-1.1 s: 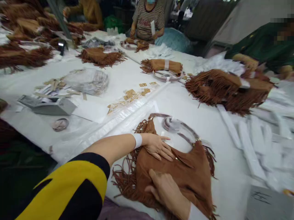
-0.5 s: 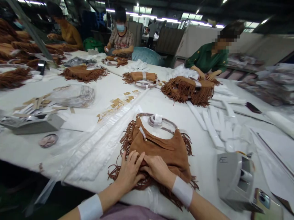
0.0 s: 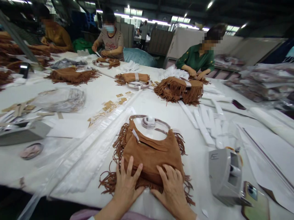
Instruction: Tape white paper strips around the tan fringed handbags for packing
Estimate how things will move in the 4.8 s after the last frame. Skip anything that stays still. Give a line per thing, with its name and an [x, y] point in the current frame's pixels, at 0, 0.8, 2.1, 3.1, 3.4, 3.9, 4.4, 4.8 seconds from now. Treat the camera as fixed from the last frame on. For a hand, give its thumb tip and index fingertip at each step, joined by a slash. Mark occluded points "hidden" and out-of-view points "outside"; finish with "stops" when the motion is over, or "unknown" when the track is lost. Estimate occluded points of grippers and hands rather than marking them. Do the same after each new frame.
tan fringed handbag: [152, 158] [150, 148] [152, 146] [150, 150] stops
left hand: [142, 183]/[143, 164] [134, 170]/[141, 159] [145, 174]/[150, 161] [157, 171]/[156, 172] [155, 170]/[155, 171] [146, 165]/[148, 155] [140, 167]/[140, 159] [138, 160]/[139, 161]
right hand: [153, 185]/[157, 166] [156, 167]/[154, 154] [156, 168]/[154, 155] [164, 170]/[165, 174] [164, 173]/[164, 173] [169, 173]/[163, 171] [169, 174]/[161, 169] [158, 175]/[153, 163]

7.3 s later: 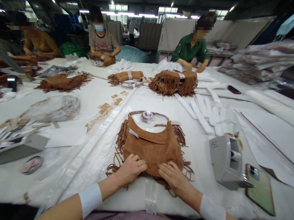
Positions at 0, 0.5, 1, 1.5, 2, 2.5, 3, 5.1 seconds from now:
tan fringed handbag: [151, 151] [151, 149] [151, 147] [151, 148] [151, 150] [151, 150] [151, 151] [153, 145]
left hand: [144, 169]/[146, 168] [150, 163]/[146, 162] [151, 155]/[146, 157] [139, 161]/[137, 163] [140, 153]/[137, 157] [142, 166]/[138, 156] [143, 156]/[148, 152] [151, 166]/[160, 164]
right hand: [165, 175]/[157, 171] [163, 167]/[159, 168] [162, 156]/[164, 164] [163, 160]/[162, 162] [161, 153]/[162, 160] [161, 155]/[161, 161] [160, 154]/[162, 157] [203, 122]/[210, 121]

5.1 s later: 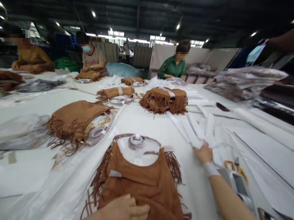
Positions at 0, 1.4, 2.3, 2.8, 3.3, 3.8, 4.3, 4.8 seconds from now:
tan fringed handbag: [137, 186] [132, 198] [132, 199] [133, 198] [132, 197] [133, 192] [131, 196] [132, 197]
folded white paper strip: [192, 133] [123, 210] [137, 206] [138, 207] [134, 208] [135, 204] [130, 202] [131, 205]
translucent wrapping strip: outside outside outside outside outside outside [137, 159] [138, 150]
left hand: outside outside [134, 212]/[132, 209] [135, 211]/[131, 208] [133, 210]/[130, 206] [130, 214]/[137, 203] [127, 212]/[137, 202] [127, 213]/[135, 202]
right hand: [195, 148]/[202, 146] outside outside outside [141, 213]/[138, 203] [141, 207]/[138, 205] [137, 157]/[141, 157] [136, 149]/[139, 151]

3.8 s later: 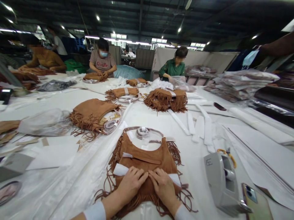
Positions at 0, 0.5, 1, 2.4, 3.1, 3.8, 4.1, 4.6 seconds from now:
tan fringed handbag: [145, 166] [144, 169] [145, 169] [145, 171] stops
translucent wrapping strip: [146, 211] [145, 142] [142, 135] [141, 160] [141, 160] [142, 169] [141, 171] [138, 171]
left hand: [144, 180]/[149, 173] [141, 179]/[148, 173] [142, 179]/[147, 173] [143, 183]/[148, 180] [142, 193]/[146, 184] [143, 198]/[146, 184] stops
right hand: [152, 175]/[149, 175] [146, 144]/[149, 144] [145, 138]/[147, 140] [152, 183]/[145, 178] [146, 171]/[142, 162] outside/[142, 219] [149, 218]/[141, 219] [152, 219]/[142, 218]

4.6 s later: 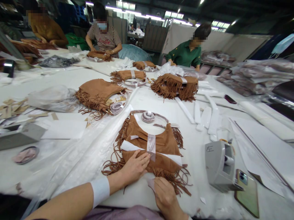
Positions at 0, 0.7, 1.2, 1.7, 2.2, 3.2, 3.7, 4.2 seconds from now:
left hand: [148, 170]/[151, 161] [149, 159]/[151, 151] [150, 155]/[153, 151] [155, 171]/[156, 155] [155, 172]/[156, 155] [156, 172]/[157, 156] [153, 172]/[156, 159] [151, 170]/[156, 160]
right hand: [157, 186]/[148, 184] [155, 146]/[153, 150] [153, 145]/[153, 149] [153, 145]/[153, 149] [152, 145]/[156, 143] [154, 142]/[155, 141] [274, 196]/[262, 196] [246, 183]/[242, 185]

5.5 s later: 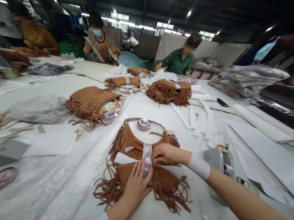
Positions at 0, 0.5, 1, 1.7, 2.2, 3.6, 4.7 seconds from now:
right hand: [154, 162]/[154, 165] [150, 153]/[150, 155] [149, 154]/[151, 153] [149, 155]/[152, 154] [150, 155]/[153, 155] [152, 143]/[149, 140] [153, 150]/[148, 147]

